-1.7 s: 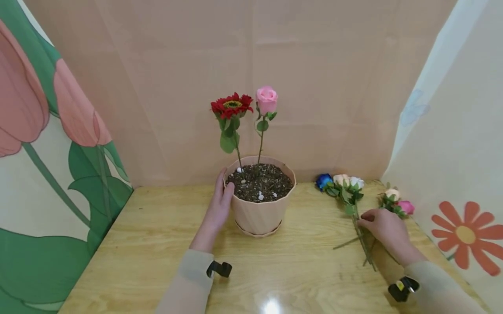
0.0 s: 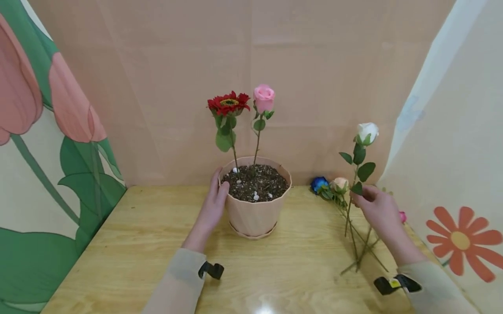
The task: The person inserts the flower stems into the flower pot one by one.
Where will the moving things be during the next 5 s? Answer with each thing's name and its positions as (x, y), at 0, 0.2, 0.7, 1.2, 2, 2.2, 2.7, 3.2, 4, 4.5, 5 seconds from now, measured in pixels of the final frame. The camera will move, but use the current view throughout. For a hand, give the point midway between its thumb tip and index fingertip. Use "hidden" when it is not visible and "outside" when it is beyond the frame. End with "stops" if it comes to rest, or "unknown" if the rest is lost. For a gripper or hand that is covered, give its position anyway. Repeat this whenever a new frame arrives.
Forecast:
white rose: (357, 170) (356, 160) (345, 120) (304, 108) (278, 118) (274, 124) (272, 127) stops
right hand: (359, 192) (355, 180) (338, 148) (298, 138) (280, 145) (278, 151) stops

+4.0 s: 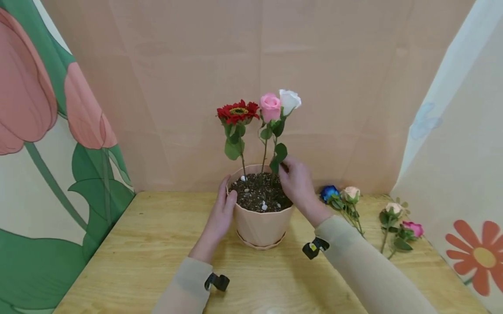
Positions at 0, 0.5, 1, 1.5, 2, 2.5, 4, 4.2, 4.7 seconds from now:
right hand: (283, 162) (283, 161) (284, 159) (283, 163) (282, 163) (282, 163) (365, 194) (373, 201) (394, 218)

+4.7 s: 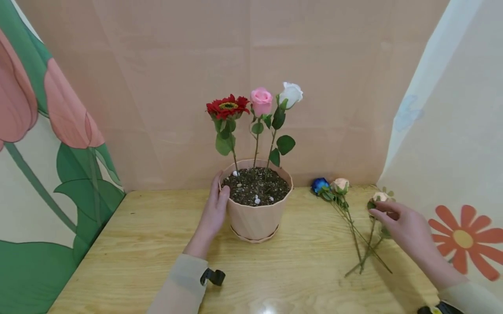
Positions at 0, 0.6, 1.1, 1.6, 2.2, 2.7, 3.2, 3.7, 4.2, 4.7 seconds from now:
large peach rose: (347, 208) (347, 208) (347, 208) (347, 208) (347, 208) (345, 206) (345, 206) (346, 199) (342, 185) (335, 168)
right hand: (381, 207) (374, 212) (364, 209) (360, 211) (358, 213) (358, 216) (358, 216) (359, 208) (352, 195) (343, 180)

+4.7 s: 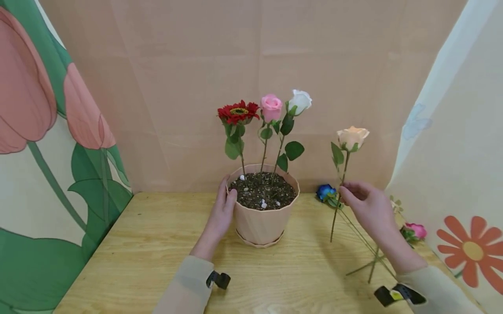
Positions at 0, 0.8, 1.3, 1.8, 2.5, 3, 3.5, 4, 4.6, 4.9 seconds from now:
large peach rose: (344, 174) (336, 126) (315, 128) (301, 135) (300, 136) (297, 140) (293, 141) (290, 144) (294, 141) (298, 141)
right hand: (350, 187) (334, 144) (315, 141) (308, 146) (306, 150) (302, 155) (296, 158) (297, 159) (296, 171) (296, 174)

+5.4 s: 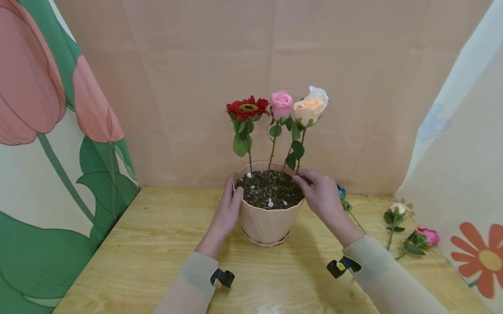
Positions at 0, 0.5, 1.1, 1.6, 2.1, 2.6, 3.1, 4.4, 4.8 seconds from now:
large peach rose: (302, 143) (308, 145) (314, 145) stops
right hand: (303, 176) (305, 178) (310, 176) (339, 181) (367, 194) (366, 208) (371, 219) (370, 227) (373, 223)

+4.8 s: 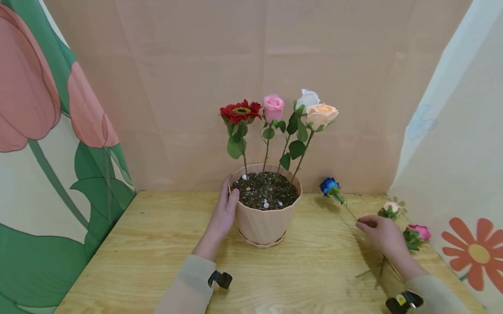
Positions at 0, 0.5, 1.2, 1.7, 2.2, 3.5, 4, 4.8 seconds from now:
blue rose: (348, 208) (353, 198) (355, 182) (362, 163) (346, 140) (263, 124) (256, 133) (255, 146)
right hand: (367, 222) (368, 213) (364, 199) (366, 184) (346, 169) (271, 147) (264, 153) (263, 167)

